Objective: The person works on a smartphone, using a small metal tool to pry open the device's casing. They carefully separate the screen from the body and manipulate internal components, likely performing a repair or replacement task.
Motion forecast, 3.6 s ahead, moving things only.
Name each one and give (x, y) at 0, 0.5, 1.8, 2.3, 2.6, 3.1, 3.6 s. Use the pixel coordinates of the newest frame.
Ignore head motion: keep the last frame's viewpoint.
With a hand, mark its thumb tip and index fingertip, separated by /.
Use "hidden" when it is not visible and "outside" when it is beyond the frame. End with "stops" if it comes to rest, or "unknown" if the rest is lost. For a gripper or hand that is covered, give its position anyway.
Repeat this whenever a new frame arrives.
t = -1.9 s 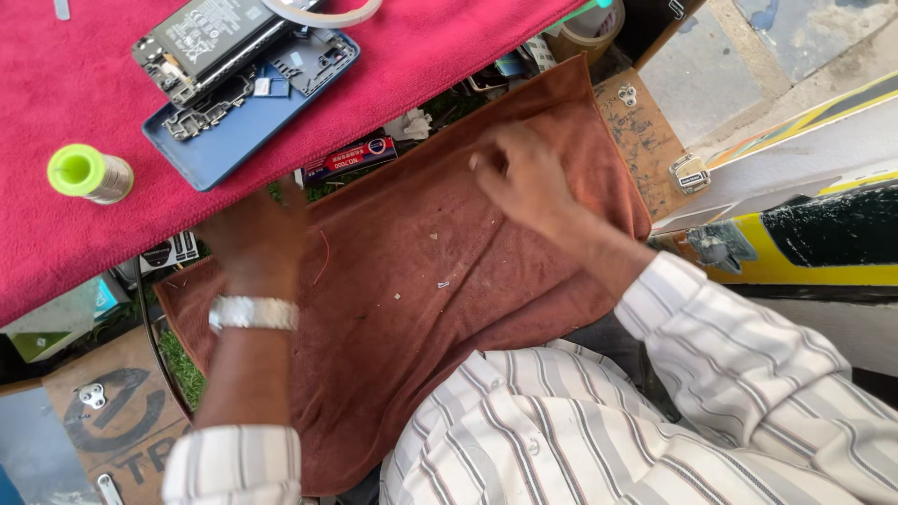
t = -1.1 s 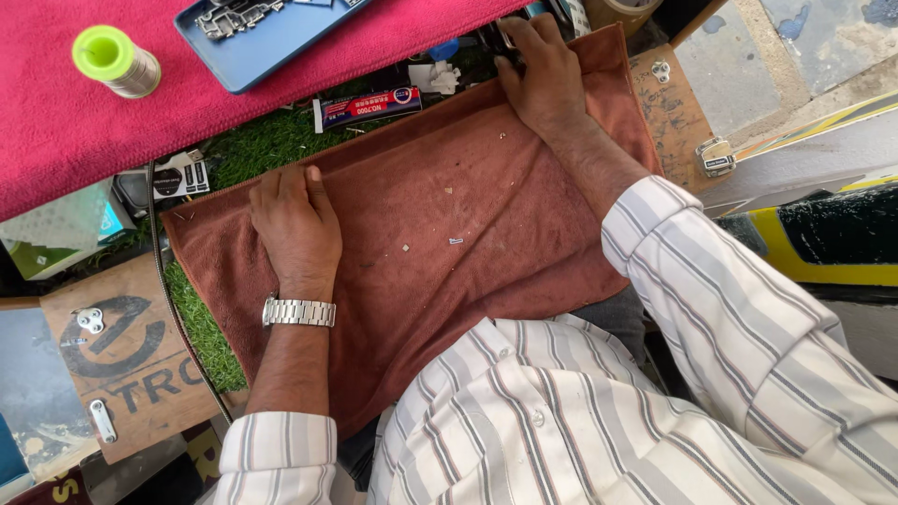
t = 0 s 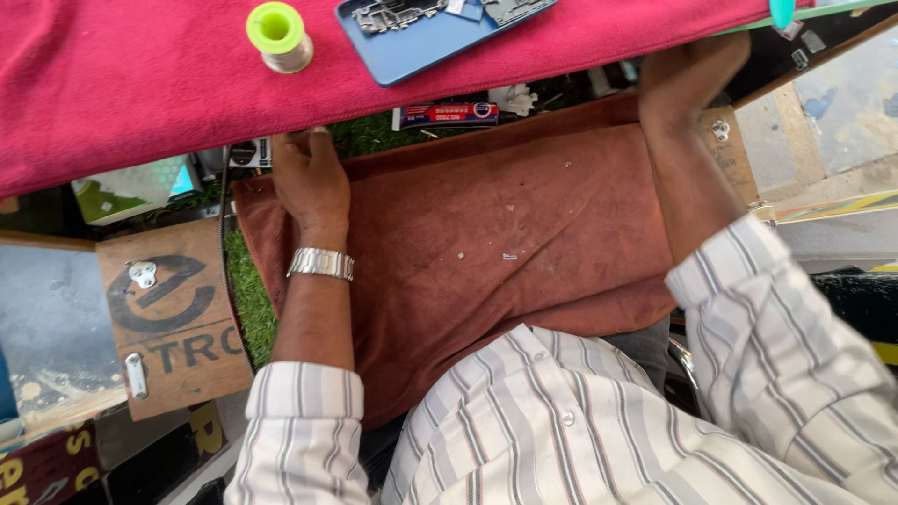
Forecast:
black smartphone: hidden (558, 203) (431, 178) (406, 177) (410, 176) (413, 155) (328, 171)
tiny silver connector: (509, 257) (509, 257) (509, 257) (513, 257) (514, 259) (513, 254) (499, 240)
left hand: (318, 131)/(303, 119) (417, 155)/(418, 139) (406, 144)/(449, 148) (362, 150)/(432, 150) (365, 153)/(436, 149) (372, 122)/(428, 131) (358, 192)/(322, 153)
right hand: (673, 6)/outside (623, 174)/(609, 167) (516, 218)/(518, 213) (518, 267)/(518, 252) (519, 265)/(510, 246) (521, 264)/(515, 247) (588, 131)/(586, 106)

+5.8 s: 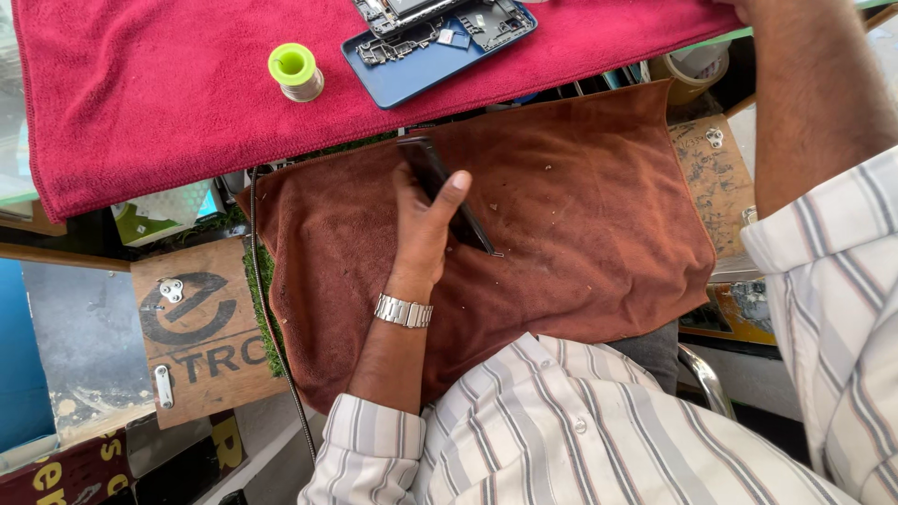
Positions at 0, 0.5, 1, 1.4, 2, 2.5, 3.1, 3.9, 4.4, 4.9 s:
black smartphone: (446, 194) (397, 193) (400, 197) (465, 199) (472, 197) (472, 198) (467, 196) (458, 202) (461, 202) (452, 204)
small flat metal pry tool: hidden hidden hidden (527, 224) (510, 224) (509, 224) (512, 223) (509, 222) (508, 225) (522, 234)
left hand: (460, 177)/(425, 154) (399, 167)/(393, 165) (403, 167)/(395, 162) (481, 182)/(449, 167) (483, 186)/(450, 167) (486, 186)/(453, 170) (489, 186)/(453, 172) (487, 187)/(450, 173) (486, 188)/(452, 170) (445, 179)/(452, 168)

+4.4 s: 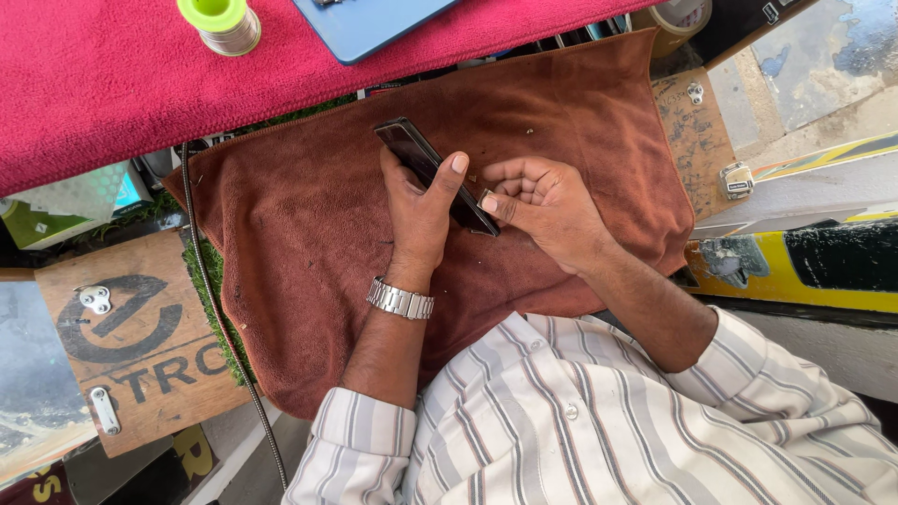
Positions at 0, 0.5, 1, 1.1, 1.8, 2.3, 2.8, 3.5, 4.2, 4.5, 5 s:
black smartphone: (436, 177) (426, 181) (429, 176) (429, 176) (428, 175) (429, 175) (460, 177) (431, 200) stops
red and blue glue tube: hidden hidden hidden hidden (416, 95) (439, 90) (491, 81) (516, 145) (496, 134) (477, 148) (466, 160)
small black cap with pin: hidden hidden hidden hidden hidden hidden hidden (568, 125) (556, 138) (541, 142) (534, 149)
brown towel: (441, 210) (441, 210) (441, 210) (449, 207) (452, 228) stops
small flat metal pry tool: (484, 199) (499, 208) (512, 216) stops
left hand: (460, 158)/(419, 139) (414, 149)/(419, 137) (412, 146)/(417, 133) (412, 145)/(417, 133) (413, 146)/(420, 134) (415, 145)/(420, 140) (509, 173)/(418, 126) (502, 173)/(483, 145) (441, 148)/(435, 120) (409, 142)/(394, 114) (404, 136)/(403, 153)
right hand: (493, 201)/(488, 178) (495, 218)/(506, 213) (459, 121)/(455, 64) (453, 107)/(449, 66) (457, 116)/(468, 77) (466, 95)/(471, 78) (512, 85)/(504, 77) (563, 127)/(532, 132) (568, 114)/(562, 157) (552, 125)/(537, 152) (543, 135)/(533, 155)

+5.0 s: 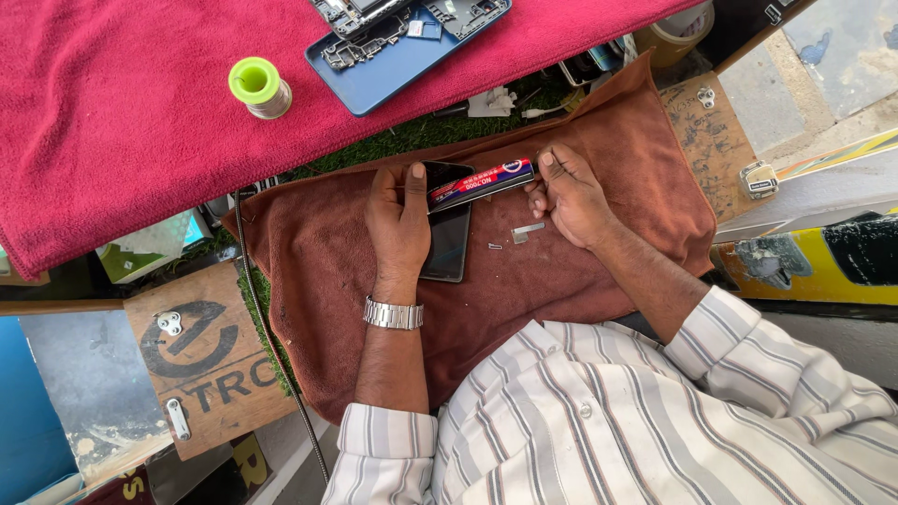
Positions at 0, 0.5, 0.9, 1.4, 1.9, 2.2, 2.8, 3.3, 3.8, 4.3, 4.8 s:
black smartphone: (446, 227) (446, 227) (446, 227) (446, 227) (446, 227) (446, 227) (447, 212) (448, 211) (449, 210) (450, 209) (442, 244)
red and blue glue tube: (477, 184) (482, 179) (489, 195) (420, 150) (416, 130) (400, 137) (400, 137) (400, 137) (400, 137) (400, 137) (408, 132)
small black cap with pin: (542, 167) (543, 165) (523, 179) (537, 147) (540, 153) (533, 157) (500, 222) (498, 224) (494, 227) (497, 227) (543, 193)
left hand: (420, 167)/(421, 182) (435, 171)/(400, 148) (492, 210)/(490, 168) (441, 169)/(419, 125) (437, 135)/(406, 111) (479, 196)/(426, 148) (430, 173)/(404, 158) (437, 172)/(409, 162) (438, 173)/(409, 164) (442, 170)/(414, 163) (435, 166)/(408, 136)
right hand: (549, 153)/(542, 172) (554, 150)/(550, 172) (530, 174)/(523, 181) (548, 146)/(538, 146) (550, 153)/(540, 148) (543, 159)/(534, 152) (503, 229)/(499, 219) (504, 231)/(499, 223) (485, 239)/(484, 222) (490, 233)/(490, 220) (542, 197)/(541, 188)

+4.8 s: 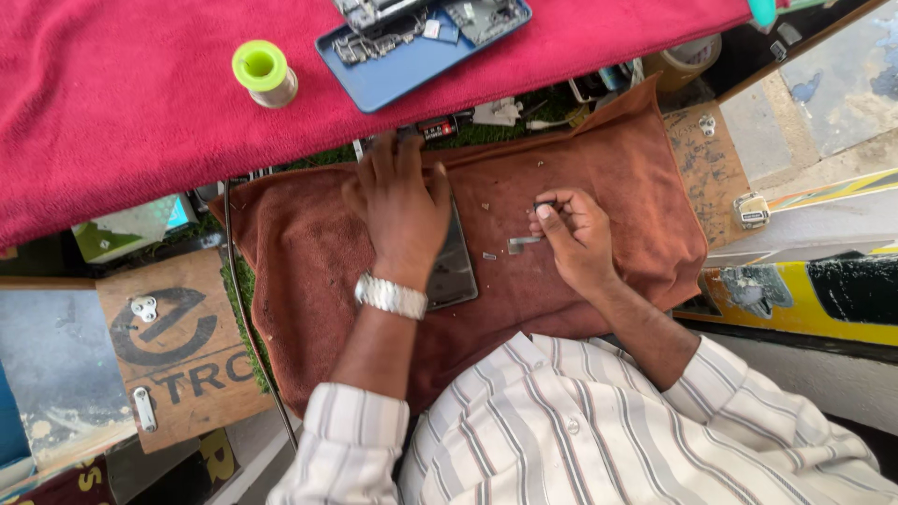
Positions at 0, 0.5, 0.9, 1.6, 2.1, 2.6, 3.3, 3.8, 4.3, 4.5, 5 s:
red and blue glue tube: (415, 135) (399, 139) (430, 146) (435, 148) (436, 149) (434, 153) (438, 158) (440, 162) (445, 161) (464, 134) (463, 122)
small black cap with pin: (543, 206) (539, 198) (499, 122) (496, 117) (495, 121) (497, 137) (479, 150) (488, 154) (489, 154) (508, 136) hidden
left hand: (439, 171)/(415, 139) (408, 152)/(384, 118) (431, 167)/(416, 128) (432, 171)/(422, 129) (432, 170)/(423, 130) (429, 174)/(424, 132) (432, 180)/(430, 137) (435, 185)/(435, 142) (436, 182)/(438, 139) (436, 168)/(400, 120) (534, 280)/(536, 244)
right hand: (543, 210)/(541, 201) (532, 202)/(529, 192) (511, 116)/(512, 116) (507, 117)/(501, 116) (505, 119)/(499, 113) (503, 124)/(504, 126) (485, 152)/(485, 147) (496, 141)/(513, 175) (495, 143)/(501, 175) (518, 125)/(509, 153) (477, 119)/(485, 143)

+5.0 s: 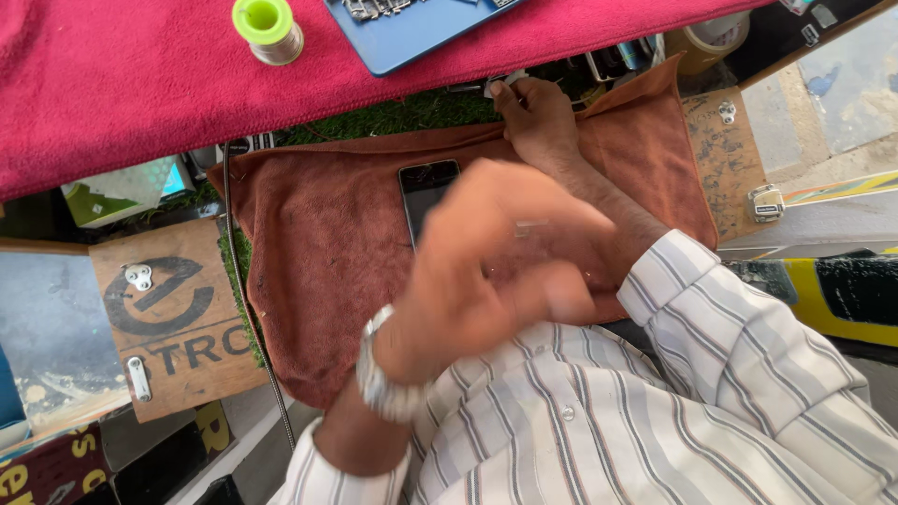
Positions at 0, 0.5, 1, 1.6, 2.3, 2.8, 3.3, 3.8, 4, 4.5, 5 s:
black smartphone: (427, 208) (427, 208) (427, 208) (453, 218) (461, 214) (461, 208) (403, 242) (467, 222) (471, 220) (464, 222) (423, 216)
red and blue glue tube: (477, 86) (494, 76) stops
small flat metal pry tool: (531, 218) (531, 218) (529, 221) (539, 197) (546, 188) stops
dark SIM tray: hidden hidden hidden hidden hidden hidden hidden hidden hidden (499, 235) (496, 180)
right hand: (492, 84)/(499, 111) (508, 115)/(524, 89) (523, 231)/(520, 214) (534, 205)/(535, 189) (502, 249)/(500, 233) (521, 247)/(517, 241) (716, 150)/(728, 139) (529, 209)/(519, 205) (505, 236)/(501, 225) (513, 233)/(515, 215) (545, 197)/(544, 177)

